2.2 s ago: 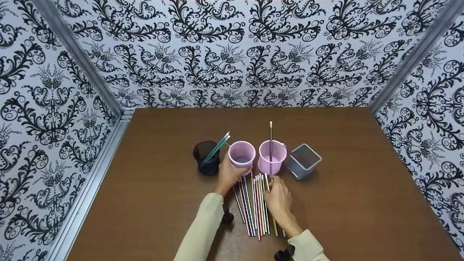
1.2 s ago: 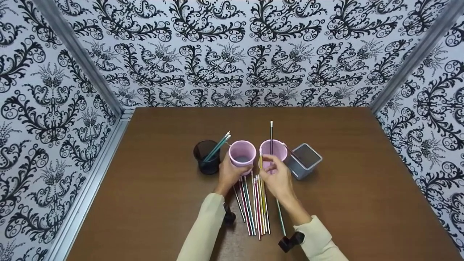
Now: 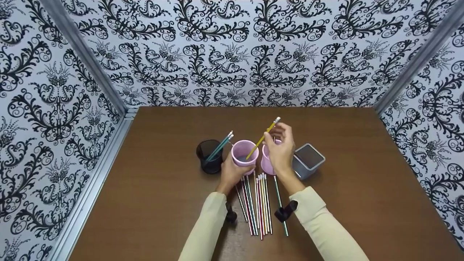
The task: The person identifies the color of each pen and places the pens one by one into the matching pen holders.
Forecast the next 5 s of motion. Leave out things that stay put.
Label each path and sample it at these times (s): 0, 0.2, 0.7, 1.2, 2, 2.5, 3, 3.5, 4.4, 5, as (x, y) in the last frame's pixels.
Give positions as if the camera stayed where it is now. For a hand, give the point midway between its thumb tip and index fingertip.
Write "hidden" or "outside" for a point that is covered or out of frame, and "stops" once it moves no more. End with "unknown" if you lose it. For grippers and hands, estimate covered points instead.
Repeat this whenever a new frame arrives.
yellow pencil: (262, 139) (258, 142) (259, 143) (257, 146) (247, 143) stops
right hand: (271, 131) (263, 134) (262, 137) (263, 142) (272, 148) (275, 174) (266, 191) stops

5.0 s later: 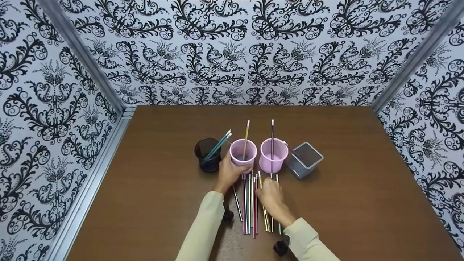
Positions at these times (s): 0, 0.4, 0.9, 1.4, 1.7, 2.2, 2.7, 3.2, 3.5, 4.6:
yellow pencil: (264, 202) (266, 196) (262, 179) (258, 154) (258, 141) (255, 133) (253, 139) (252, 142) (251, 143) (247, 141)
right hand: (262, 191) (262, 185) (263, 168) (261, 147) (262, 134) (260, 125) (255, 135) (255, 138) stops

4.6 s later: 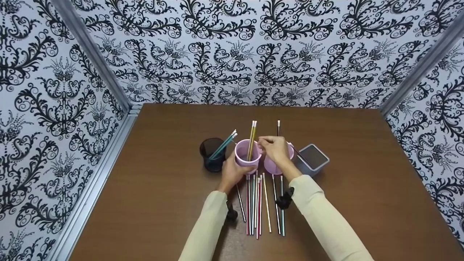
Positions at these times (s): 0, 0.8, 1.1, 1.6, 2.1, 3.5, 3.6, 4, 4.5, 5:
teal pencil: (283, 206) (283, 206) (283, 206) (283, 206) (282, 206) (273, 198) (268, 196) (255, 179) (245, 156) (239, 141)
left hand: (250, 159) (244, 162) (232, 168) (213, 171) (210, 158) (216, 157) stops
right hand: (261, 141) (274, 158) (277, 167) (283, 181) (283, 192) (271, 186) (267, 183) (257, 166) (251, 144) (248, 134)

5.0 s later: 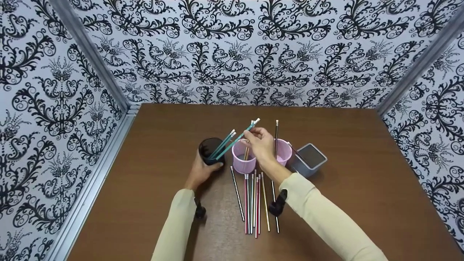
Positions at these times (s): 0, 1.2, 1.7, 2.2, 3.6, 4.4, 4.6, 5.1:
teal pencil: (237, 140) (227, 146) (226, 146) (221, 146) stops
left hand: (215, 155) (214, 156) (214, 156) (215, 156) (207, 164) (228, 184) (237, 188) (248, 190)
right hand: (247, 134) (235, 142) (234, 142) (234, 141) (267, 148) (308, 158) (313, 163) (316, 165)

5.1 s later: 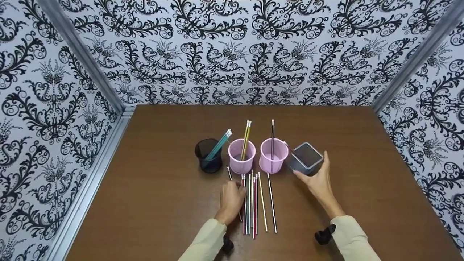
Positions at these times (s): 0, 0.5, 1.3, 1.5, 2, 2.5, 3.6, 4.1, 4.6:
red pencil: (243, 204) (243, 204) (241, 205) (243, 207) (262, 193) (279, 166) (293, 152) (295, 155) (297, 155)
left hand: (245, 191) (244, 187) (243, 187) (245, 186) (262, 172) (272, 153) (283, 144) (286, 148) (287, 151)

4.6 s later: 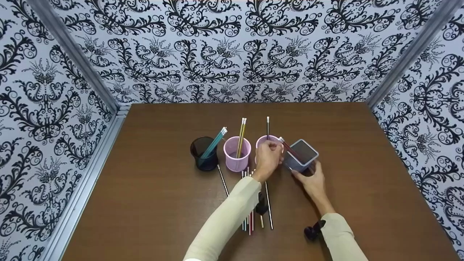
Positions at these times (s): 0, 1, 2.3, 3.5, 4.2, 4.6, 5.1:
red pencil: (251, 205) (251, 205) (251, 204) (262, 180) (272, 144) (277, 140) (286, 147)
left hand: (282, 148) (271, 161) (252, 185) (259, 156) (256, 131) (262, 128) (276, 132)

